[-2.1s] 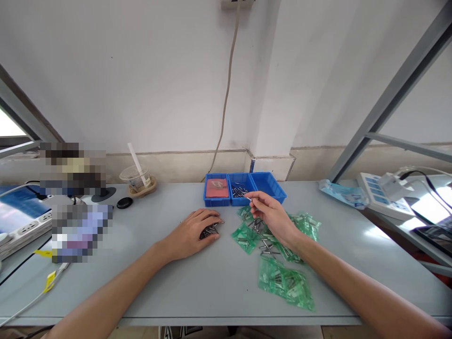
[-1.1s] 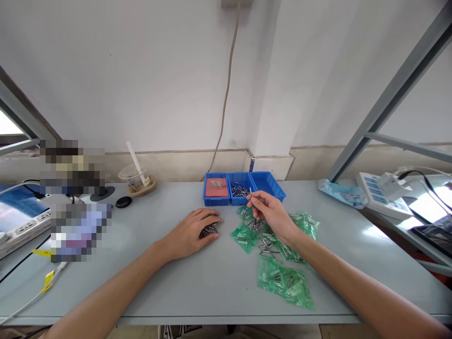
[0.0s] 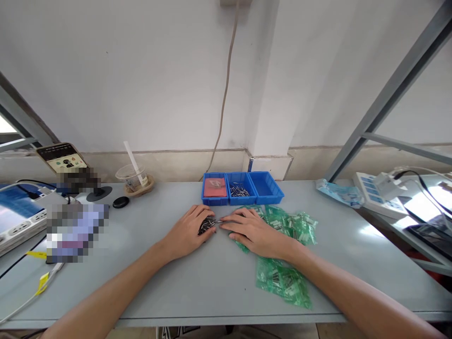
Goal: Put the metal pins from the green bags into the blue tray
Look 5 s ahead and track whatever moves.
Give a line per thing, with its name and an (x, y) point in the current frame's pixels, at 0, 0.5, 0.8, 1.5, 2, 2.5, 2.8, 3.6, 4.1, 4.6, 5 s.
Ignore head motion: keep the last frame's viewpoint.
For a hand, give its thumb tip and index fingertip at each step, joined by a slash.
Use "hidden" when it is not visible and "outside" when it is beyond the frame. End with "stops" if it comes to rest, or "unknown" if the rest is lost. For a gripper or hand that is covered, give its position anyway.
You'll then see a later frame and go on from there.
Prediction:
bunch of metal pins: (204, 226) (204, 228) (204, 228) (203, 228) (202, 226) (200, 225) (198, 229) stops
metal pin: (220, 222) (225, 221) (230, 218) (232, 220) (245, 196) (241, 199) stops
left hand: (214, 228)/(217, 218) (216, 229)/(218, 225) (216, 230)/(217, 227) (218, 231)/(215, 232) (214, 225)/(212, 228) (209, 213)/(206, 217) (206, 209)/(205, 214) (200, 200)/(198, 205) (197, 201)/(194, 206) (190, 203)/(188, 207) (190, 203)/(188, 206)
right hand: (232, 236)/(219, 229) (236, 226)/(224, 228) (235, 223)/(230, 227) (237, 219)/(237, 225) (251, 198)/(244, 196) (247, 202)/(241, 200) stops

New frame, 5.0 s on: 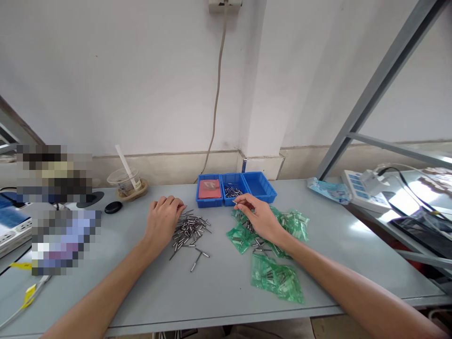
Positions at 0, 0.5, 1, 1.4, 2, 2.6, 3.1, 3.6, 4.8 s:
left hand: (184, 205)/(182, 208) (190, 209)/(191, 211) (190, 212)/(189, 217) (189, 208)/(189, 210) (193, 207)/(194, 207) (198, 212)/(200, 212) (203, 216)/(205, 216) (214, 230)/(216, 232) (214, 228)/(219, 227)
right hand: (241, 203)/(235, 202) (241, 204)/(235, 203) (241, 203)/(234, 202) (242, 202)/(236, 201) (238, 203)/(240, 205) (242, 196)/(243, 210) (245, 191)/(240, 194) (224, 221)/(222, 223) (225, 225)/(226, 233)

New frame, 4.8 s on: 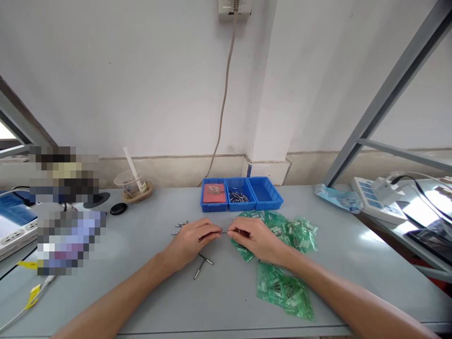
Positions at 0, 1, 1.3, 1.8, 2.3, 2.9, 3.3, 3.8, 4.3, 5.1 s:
metal pin: (225, 233) (246, 204) (246, 202) (246, 206) (246, 205) (245, 204) hidden hidden hidden hidden
left hand: (218, 235)/(223, 233) (206, 221)/(209, 225) (206, 222)/(207, 226) (208, 224)/(205, 231) (209, 225)/(205, 232) (210, 225)/(206, 231) (210, 224)/(214, 227) (213, 238)/(214, 221) (209, 276)/(213, 221) (213, 247)/(212, 221)
right hand: (230, 232)/(231, 240) (250, 201)/(248, 208) (250, 201)/(248, 208) (248, 204)/(247, 212) (248, 204)/(248, 212) (248, 202)/(246, 209) (234, 226)/(231, 230) (229, 260)/(216, 250) (230, 256)/(219, 246) (230, 250)/(220, 243)

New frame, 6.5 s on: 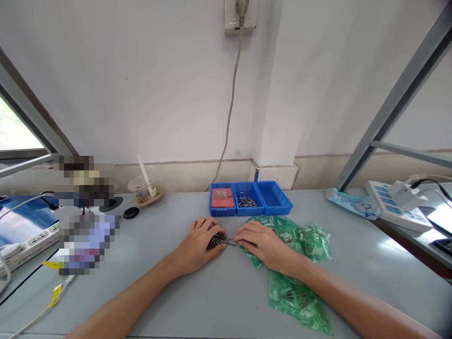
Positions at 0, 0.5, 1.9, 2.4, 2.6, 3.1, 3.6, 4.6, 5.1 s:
metal pin: (232, 240) (240, 238) (251, 214) (260, 204) (261, 204) (260, 205) stops
left hand: (225, 244)/(225, 236) (225, 244)/(225, 237) (222, 247)/(216, 222) (225, 248)/(223, 229) (226, 249)/(230, 234) (224, 241)/(225, 222) (221, 232)/(221, 210) (222, 232)/(216, 203) (233, 267)/(236, 236)
right hand: (241, 241)/(232, 244) (244, 238)/(242, 241) (261, 211)/(250, 212) (265, 206)/(260, 211) stops

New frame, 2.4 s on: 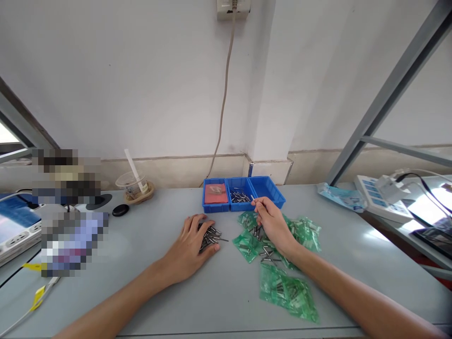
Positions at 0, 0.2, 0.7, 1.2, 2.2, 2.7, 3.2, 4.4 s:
left hand: (217, 243)/(216, 225) (218, 245)/(223, 229) (217, 237)/(218, 217) (213, 227)/(213, 205) (214, 227)/(208, 199) (225, 262)/(228, 231) (221, 248)/(230, 239) (215, 241)/(226, 241)

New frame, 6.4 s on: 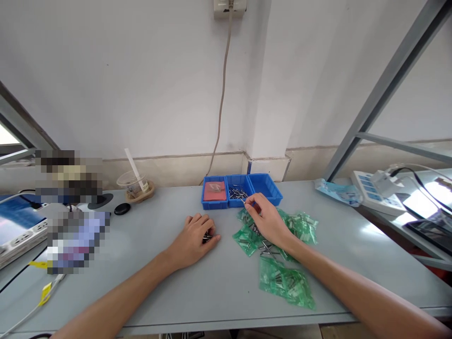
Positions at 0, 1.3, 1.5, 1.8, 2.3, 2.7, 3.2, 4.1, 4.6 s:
bunch of metal pins: (204, 234) (203, 237) (204, 236) (204, 236) (203, 236) (202, 232) (201, 231) (196, 247) (197, 248)
left hand: (218, 235)/(211, 238) (214, 235)/(207, 240) (214, 234)/(208, 238) (213, 234)/(208, 239) (212, 233)/(207, 238) (210, 226)/(205, 233) (209, 223)/(203, 230) (211, 221)/(208, 226) (209, 222)/(209, 225)

